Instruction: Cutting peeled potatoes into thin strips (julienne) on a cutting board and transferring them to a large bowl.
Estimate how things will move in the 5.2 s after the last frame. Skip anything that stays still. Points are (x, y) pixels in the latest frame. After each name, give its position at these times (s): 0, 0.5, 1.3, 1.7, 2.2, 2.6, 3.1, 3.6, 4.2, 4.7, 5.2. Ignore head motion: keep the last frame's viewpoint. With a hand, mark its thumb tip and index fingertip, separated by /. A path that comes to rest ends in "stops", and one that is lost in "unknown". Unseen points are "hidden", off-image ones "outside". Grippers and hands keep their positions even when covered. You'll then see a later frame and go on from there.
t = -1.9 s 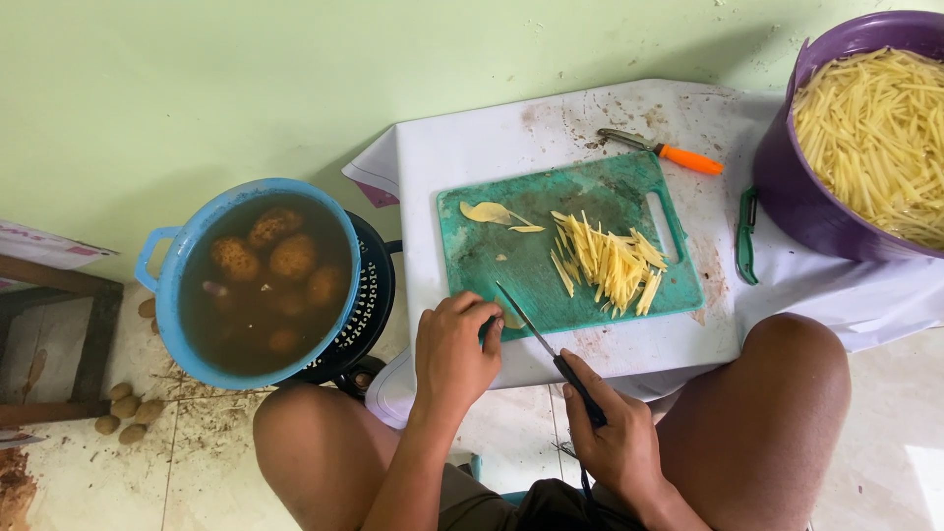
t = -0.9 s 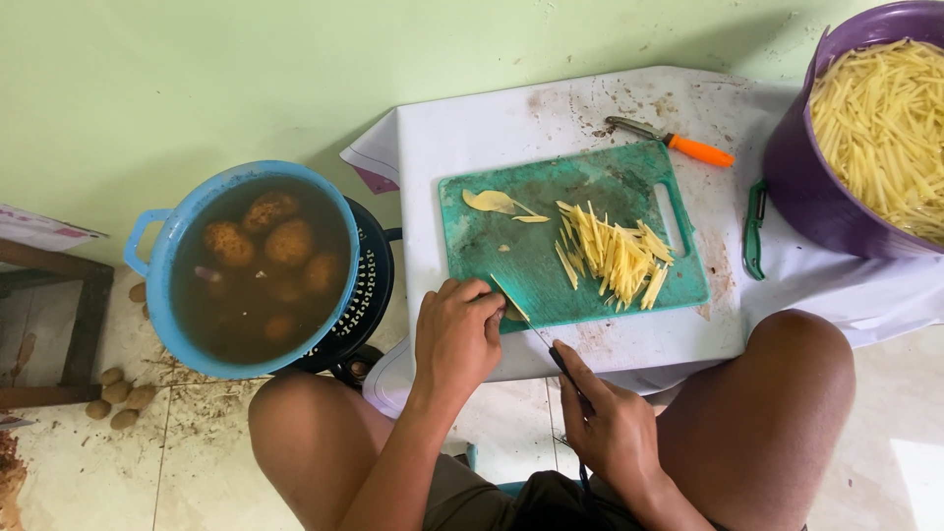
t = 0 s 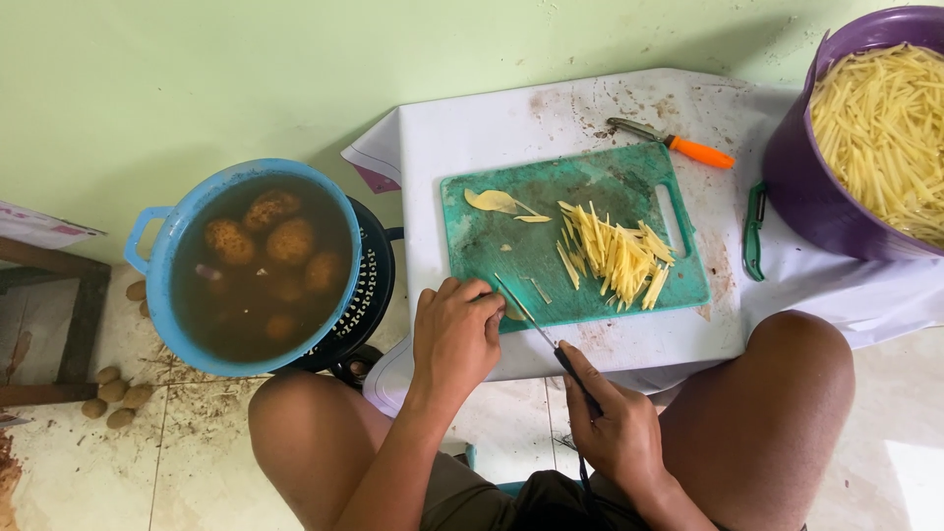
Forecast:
thin potato slice: (512, 310) (511, 311) (506, 307) (507, 310) (507, 309) (506, 308) (506, 307) (505, 309) (503, 307) (504, 309) (529, 285)

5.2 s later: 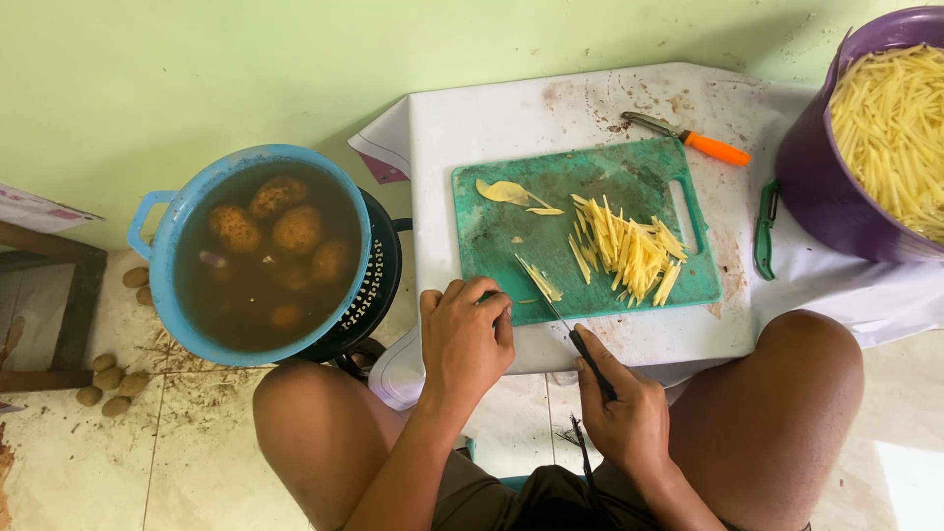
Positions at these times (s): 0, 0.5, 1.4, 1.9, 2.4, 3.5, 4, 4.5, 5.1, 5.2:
black-handled kitchen knife: (568, 327) (576, 320) (611, 310) (630, 309) (639, 309) (623, 315) (586, 331) (569, 327) (556, 318) (561, 325)
small thin potato slice: (485, 190) (485, 190) (485, 190) hidden hidden (498, 232) (530, 280) stops
left hand: (499, 310)/(506, 308) (572, 334)/(547, 288) (497, 252)/(495, 227) (497, 213)/(517, 181) (486, 217)/(502, 185) (489, 241)/(488, 236) (515, 288)/(512, 284) stops
right hand: (585, 370)/(583, 334) (607, 360)/(593, 328) (628, 352)/(634, 318) (641, 355)/(653, 317) (648, 356)/(659, 318) (635, 362)/(643, 324) (601, 374)/(606, 339) (586, 373)/(583, 332) (576, 359)/(571, 317) (584, 371)/(578, 326)

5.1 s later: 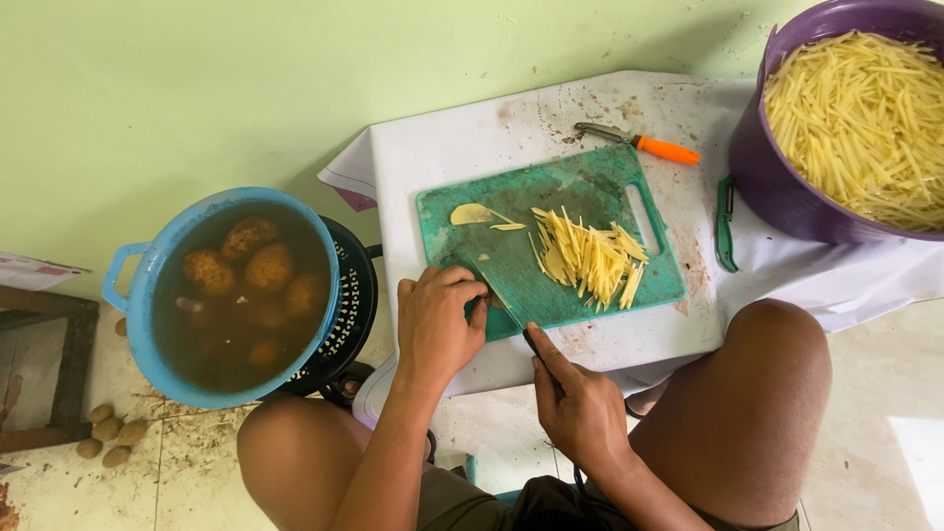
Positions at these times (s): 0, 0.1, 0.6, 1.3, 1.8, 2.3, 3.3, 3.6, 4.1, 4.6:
black-handled kitchen knife: (522, 329) (527, 335) (529, 337) (538, 332) (521, 338) (524, 338) (522, 346) (525, 349) (526, 356) (567, 318)
left hand: (478, 303)/(483, 295) (478, 303)/(483, 295) (478, 302)/(483, 294) (484, 303)/(486, 296) (478, 306)/(483, 296) (480, 305)/(483, 297) (480, 308)/(480, 304) (480, 306)/(480, 302) (461, 295)/(463, 290) (452, 262)/(452, 243)
right hand: (545, 367)/(535, 327) (553, 378)/(544, 335) (555, 379)/(545, 339) (562, 378)/(558, 340) (546, 380)/(537, 337) (547, 382)/(540, 341) (548, 390)/(539, 347) (549, 392)/(541, 349) (552, 402)/(544, 360) (589, 366)/(586, 323)

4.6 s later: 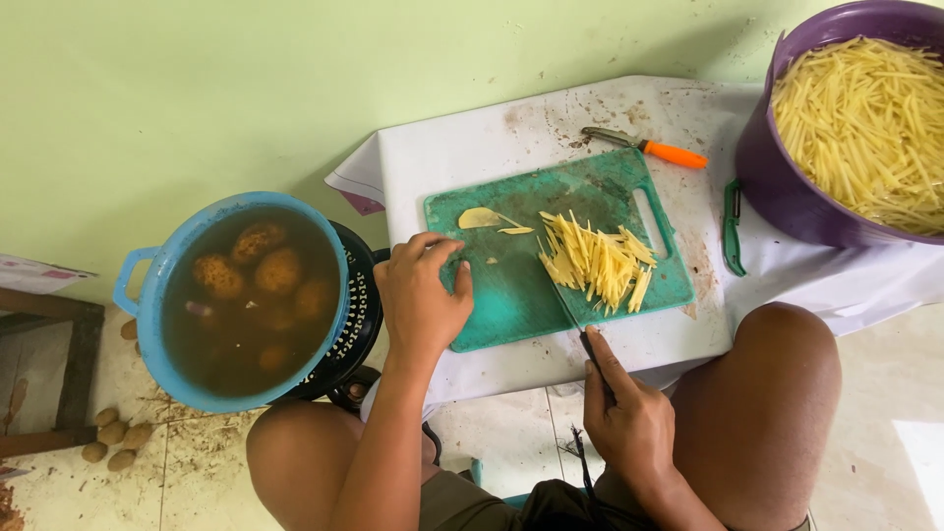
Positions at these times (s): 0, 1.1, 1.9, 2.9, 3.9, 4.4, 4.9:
black-handled kitchen knife: (575, 324) (592, 318) (561, 333) (534, 346) (536, 347) (559, 347) (542, 355)
oval thin potato slice: (478, 218) (487, 220) (499, 290) (498, 317) stops
left hand: (461, 267)/(461, 248) (464, 240)/(470, 219) (492, 296)/(483, 292) (479, 319)/(487, 320) (482, 317)/(490, 317) stops
right hand: (598, 374)/(595, 330) (610, 370)/(610, 327) (581, 379)/(580, 340) (565, 389)/(549, 348) (566, 392)/(552, 349) (585, 393)/(578, 353) (571, 402)/(558, 357)

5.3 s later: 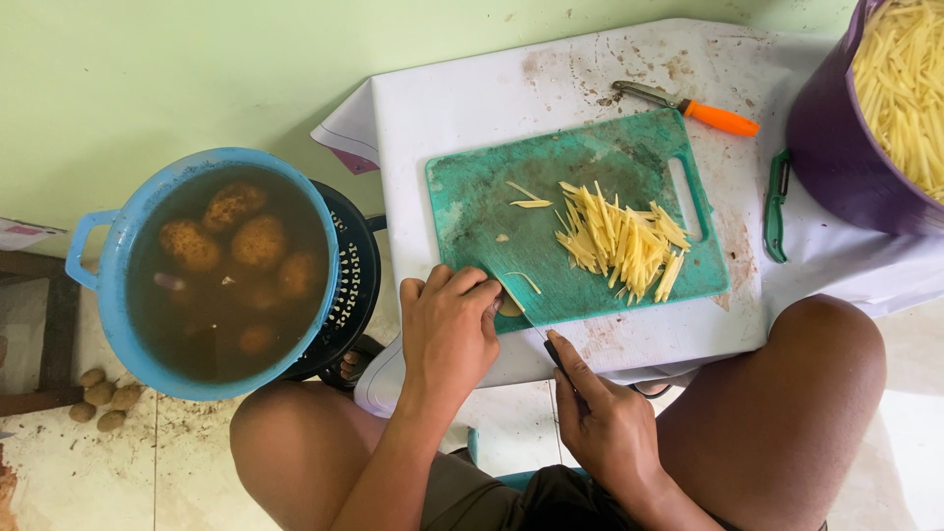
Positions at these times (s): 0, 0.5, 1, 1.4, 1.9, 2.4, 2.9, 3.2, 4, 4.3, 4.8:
black-handled kitchen knife: (538, 333) (562, 336) (546, 345) (544, 345) (532, 328) (557, 357) (582, 331) (556, 343) (537, 339) (544, 346) (532, 335)
right hand: (568, 382)/(558, 335) (586, 390)/(582, 344) (576, 396)/(564, 348) (573, 396)/(565, 346) (561, 376)/(552, 328) (587, 410)/(576, 358) (607, 384)/(600, 338) (583, 396)/(577, 349) (566, 388)/(556, 339) (572, 397)/(564, 346) (561, 382)/(552, 336)

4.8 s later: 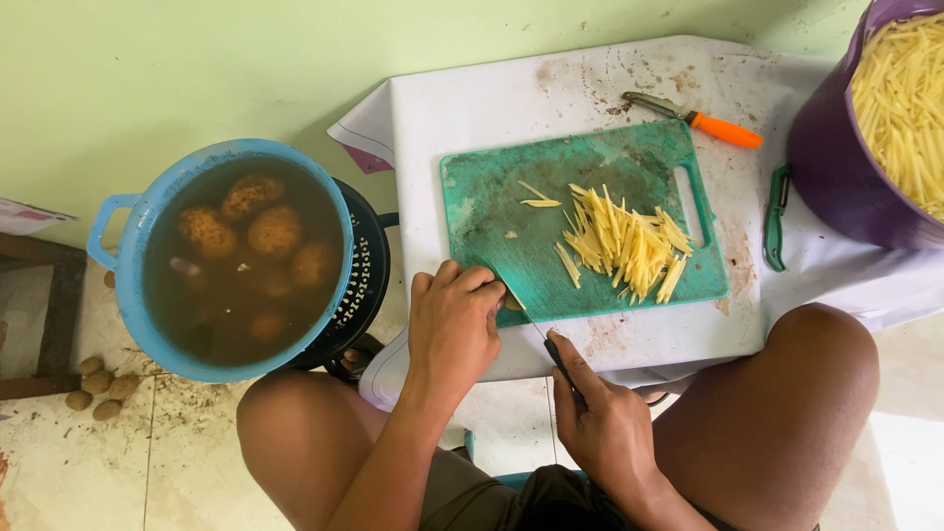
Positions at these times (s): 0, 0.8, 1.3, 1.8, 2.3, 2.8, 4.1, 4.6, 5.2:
black-handled kitchen knife: (538, 333) (543, 341) (537, 334) (529, 326) (565, 347) (546, 348) (551, 347) (588, 325) (739, 256)
oval thin potato slice: (510, 301) (510, 303) (510, 300) (510, 302) (507, 301) (507, 299) (501, 294) (563, 265) hidden
left hand: (487, 303)/(499, 294) (484, 305)/(499, 298) (486, 305)/(497, 299) (486, 304)/(497, 299) (485, 304)/(499, 304) (484, 307)/(496, 307) (470, 296)/(475, 295) (466, 301)/(470, 289) (520, 293)/(477, 242)
right hand: (565, 380)/(558, 334) (572, 392)/(564, 348) (561, 382)/(556, 335) (554, 374)/(549, 328) (589, 403)/(587, 358) (571, 402)/(567, 354) (574, 399)/(572, 352) (608, 375)/(608, 334) (751, 295)/(744, 286)

